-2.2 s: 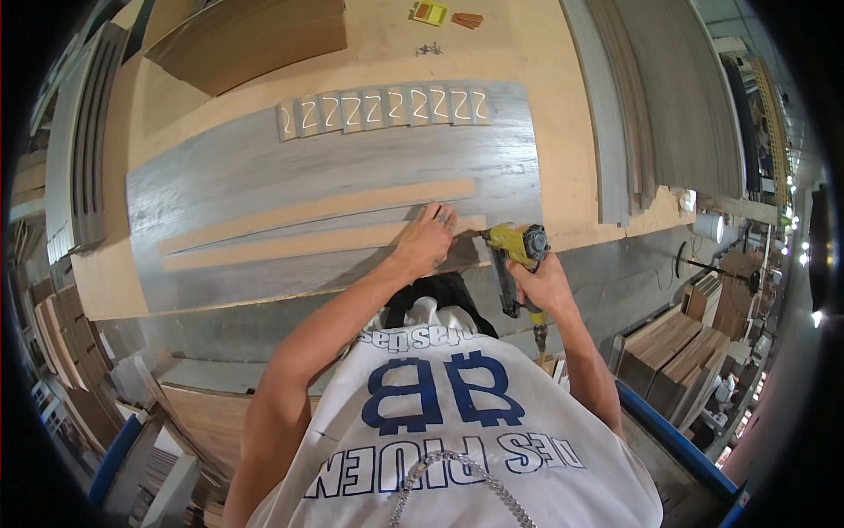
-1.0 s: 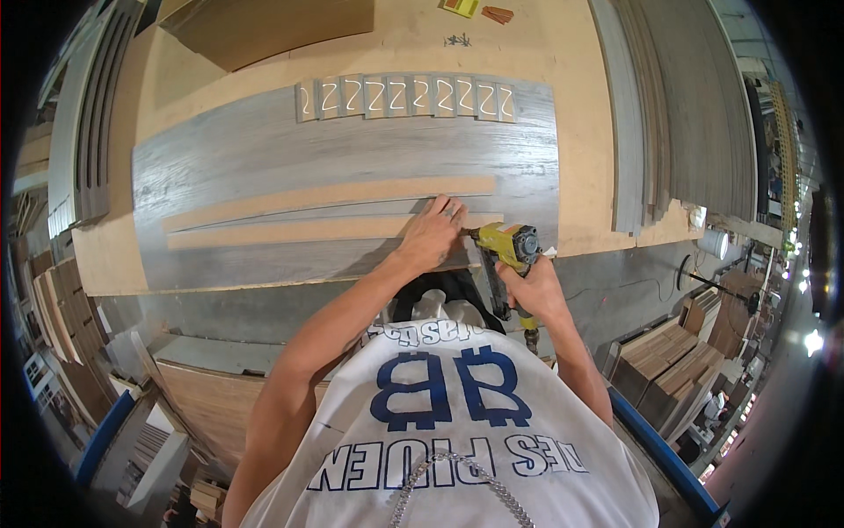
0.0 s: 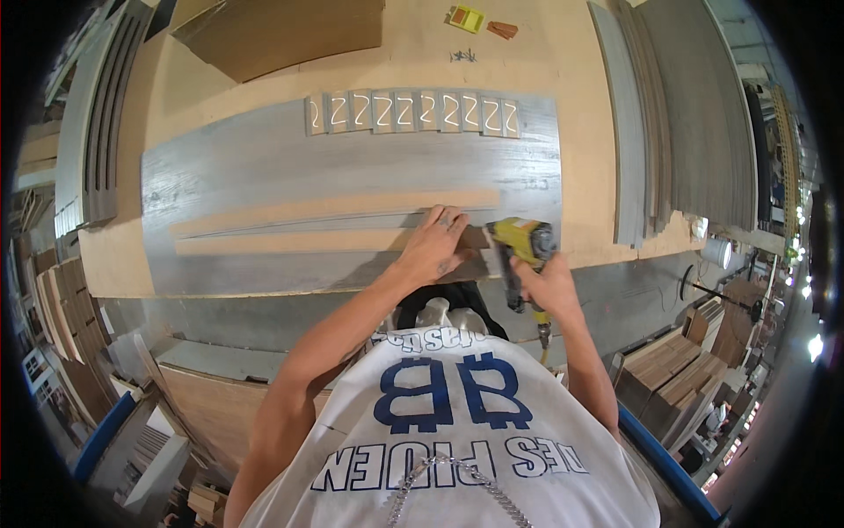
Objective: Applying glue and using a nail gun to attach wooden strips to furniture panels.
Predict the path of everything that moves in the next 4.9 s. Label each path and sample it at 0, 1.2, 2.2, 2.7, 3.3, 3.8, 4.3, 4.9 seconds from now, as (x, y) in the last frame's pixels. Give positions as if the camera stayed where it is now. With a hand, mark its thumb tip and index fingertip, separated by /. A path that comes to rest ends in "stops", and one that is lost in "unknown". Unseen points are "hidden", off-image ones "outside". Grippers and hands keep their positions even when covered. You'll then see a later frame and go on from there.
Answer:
yellow pneumatic nail gun: (520, 253) (553, 213) stops
small glued wood block: (510, 117) (529, 136) (483, 189) (485, 189) (484, 188) (478, 189) (483, 197) (472, 204)
left hand: (464, 255)/(466, 225) (446, 208)/(443, 177) (442, 208)/(441, 176) (443, 209)/(443, 178) (436, 208)/(437, 177) (445, 208)/(442, 172) (454, 206)/(460, 176) (454, 204)/(463, 176)
right hand: (517, 262)/(521, 269) (539, 159)/(567, 132) (480, 205)/(489, 153) (481, 205)/(487, 153) (482, 203)/(477, 161) (481, 199)/(477, 172) (476, 207)/(473, 197) (470, 205)/(467, 201)

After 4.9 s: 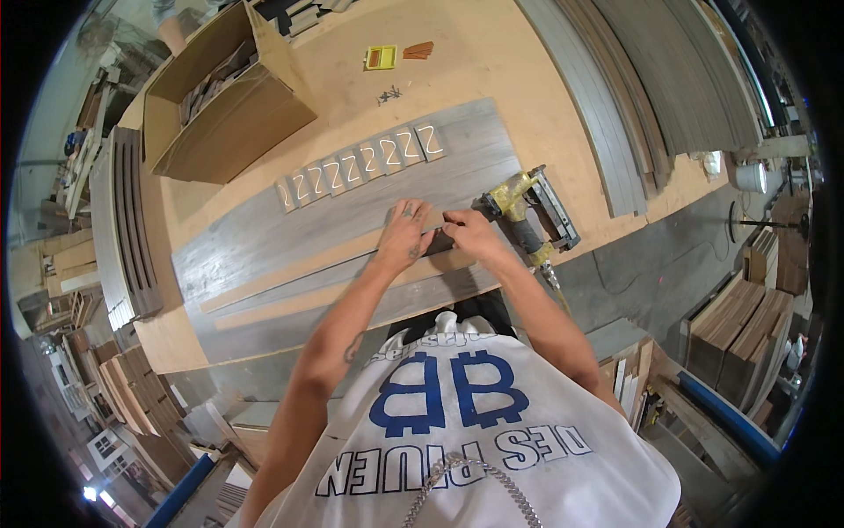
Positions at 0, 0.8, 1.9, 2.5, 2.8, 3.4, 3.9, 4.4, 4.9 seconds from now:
yellow pneumatic nail gun: (530, 213) (534, 199) (478, 226) (491, 223) (476, 246) (453, 239) (449, 223) (498, 209) (524, 195)
long wooden strip: (324, 260) (321, 262) (313, 263) (315, 263) (312, 263) (309, 265) (305, 267) (307, 263) (280, 273)
small glued wood block: (442, 230) (440, 217) (447, 216) (452, 219) hidden hidden hidden (453, 213) hidden
left hand: (430, 234)/(429, 206) (443, 231)/(434, 203) (446, 229)/(442, 202) (428, 234)/(418, 208) (423, 241)/(415, 214) (426, 244)/(420, 217) (425, 242)/(418, 215) (386, 244)/(368, 226) (341, 301)/(361, 293)
right hand: (443, 230)/(442, 227) (528, 218)/(547, 195) (472, 231)/(487, 242) (480, 230)/(492, 241) (466, 250)/(475, 255) (442, 246)/(455, 254) (440, 232)/(454, 241) (483, 215)/(500, 223) (385, 248)/(366, 236)

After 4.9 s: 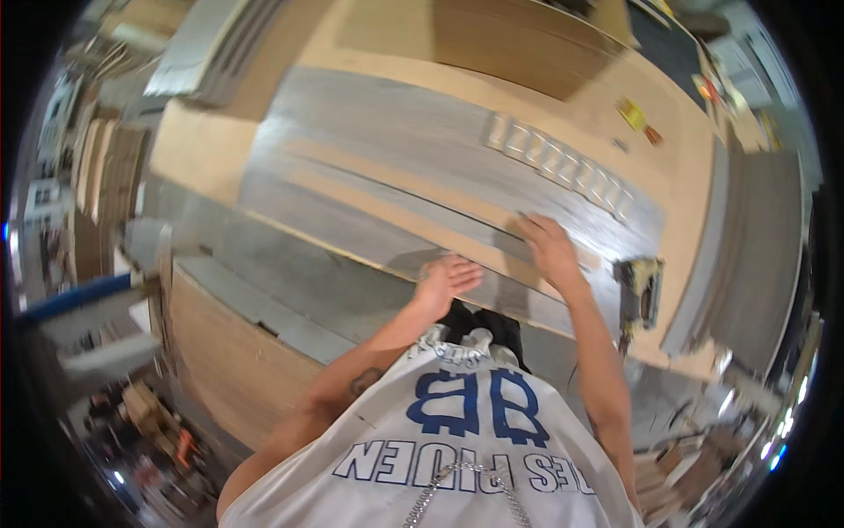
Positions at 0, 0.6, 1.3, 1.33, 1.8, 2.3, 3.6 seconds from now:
long wooden strip: (402, 220) (395, 144) (427, 202) (439, 196) stops
long wooden strip: (411, 183) (417, 130) (419, 226) (431, 225) (424, 228) (429, 232) (432, 238)
small glued wood block: (622, 205) (622, 205) (622, 205) (622, 205) (622, 205) (625, 204) (564, 309)
left hand: (448, 255)/(467, 261) (476, 217)/(469, 196) (419, 181)/(422, 166) (423, 185)/(427, 169) (484, 288)/(498, 263) (510, 291)/(519, 261) (516, 299)/(525, 273)
right hand: (529, 245)/(522, 223) (504, 292)/(540, 247) (563, 272)/(552, 266) (556, 275)/(546, 271) (554, 288)/(569, 280) (604, 214)/(639, 213) (544, 312)/(582, 280)

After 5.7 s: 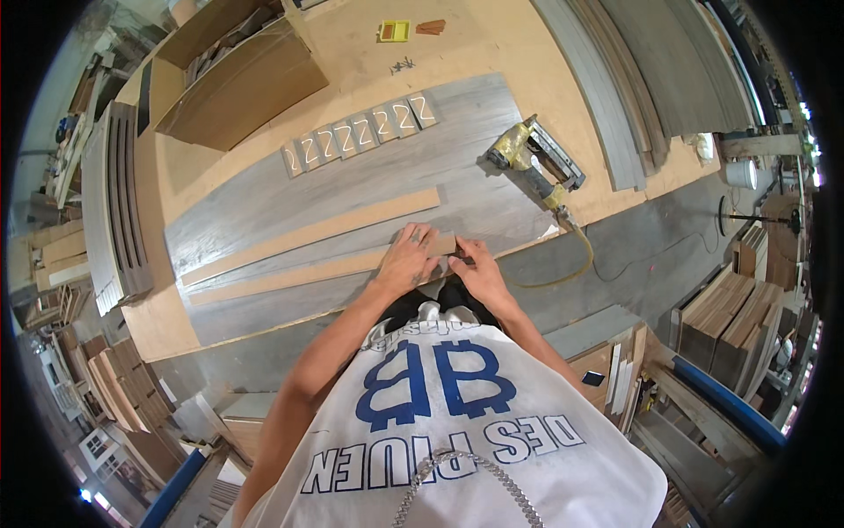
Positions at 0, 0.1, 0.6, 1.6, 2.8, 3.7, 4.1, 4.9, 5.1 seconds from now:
yellow pneumatic nail gun: (534, 161) (534, 161) (530, 154) (488, 267) (466, 279) (463, 265) (462, 263) (538, 151) (538, 151)
long wooden strip: (311, 232) (311, 232) (311, 232) (311, 232) (311, 232) (311, 232) (311, 232) (311, 232) (298, 244)
right hand: (452, 261)/(456, 237) (451, 262)/(455, 238) (520, 174)/(540, 143) (478, 270)/(491, 275) (458, 286)/(463, 284) (451, 267)/(461, 272) (452, 267)/(463, 275) (471, 169)/(483, 144) (437, 145)/(451, 113)

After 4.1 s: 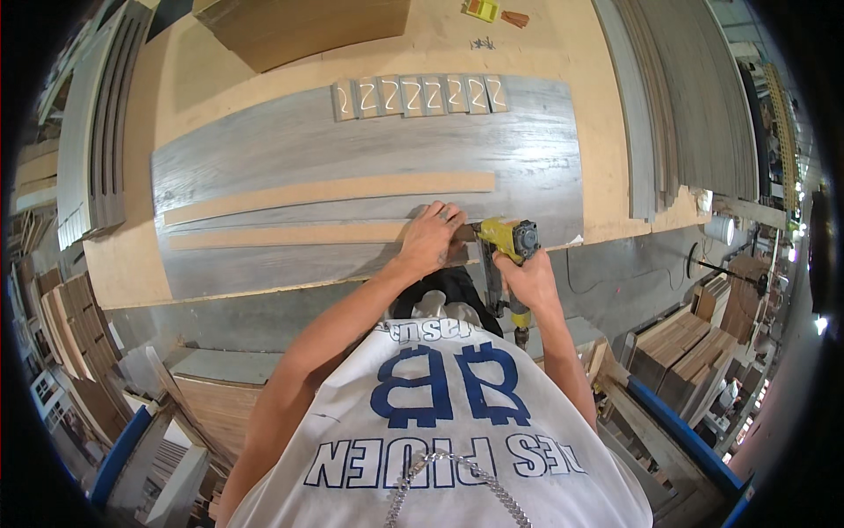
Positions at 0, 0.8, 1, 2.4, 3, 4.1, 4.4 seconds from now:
yellow pneumatic nail gun: (508, 252) (584, 164) stops
small glued wood block: (496, 94) (496, 94) (496, 94) (513, 149) (501, 178) (485, 175) (495, 180)
left hand: (459, 245)/(462, 217) (424, 207)/(417, 187) (420, 198)/(417, 182) (448, 193)/(447, 158) (447, 193)/(443, 160) (447, 191)/(445, 164) (449, 201)/(446, 173)
right hand: (497, 254)/(502, 264) (523, 163)/(538, 143) (490, 130)/(511, 104) (509, 172)/(525, 156) (486, 195)/(485, 169) (483, 191)/(482, 167) (487, 195)/(486, 162)

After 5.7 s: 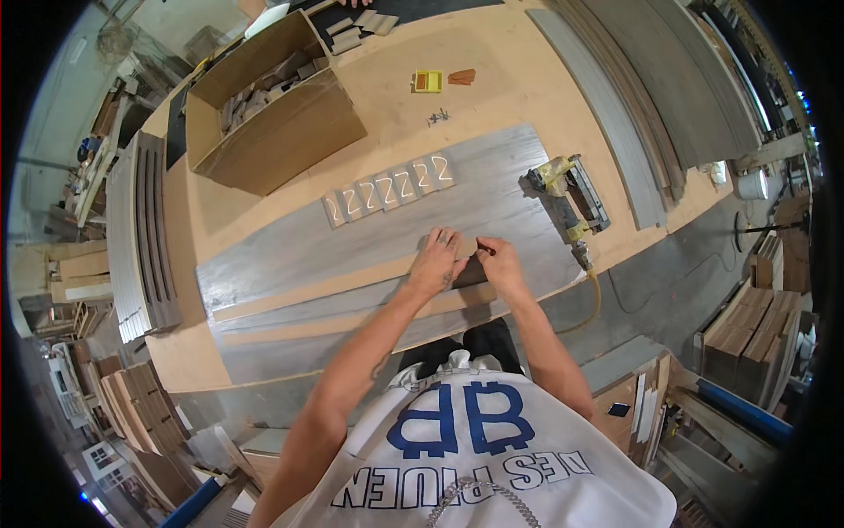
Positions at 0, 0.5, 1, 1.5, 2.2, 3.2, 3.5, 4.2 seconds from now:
yellow pneumatic nail gun: (567, 195) (565, 190) (565, 224) (512, 260) (504, 255) (499, 292) (488, 289) (485, 281)
left hand: (465, 262)/(460, 235) (463, 263)/(457, 238) (471, 259)/(463, 235) (467, 261)/(468, 236) (468, 261)/(468, 242) (450, 271)/(442, 243) stops
right hand: (479, 250)/(478, 237) (539, 215)/(565, 192) (568, 230)/(569, 226) (507, 263)/(510, 271) (498, 259)/(510, 278) (496, 300)/(498, 305) (483, 296)/(485, 298) (479, 286)/(483, 295)

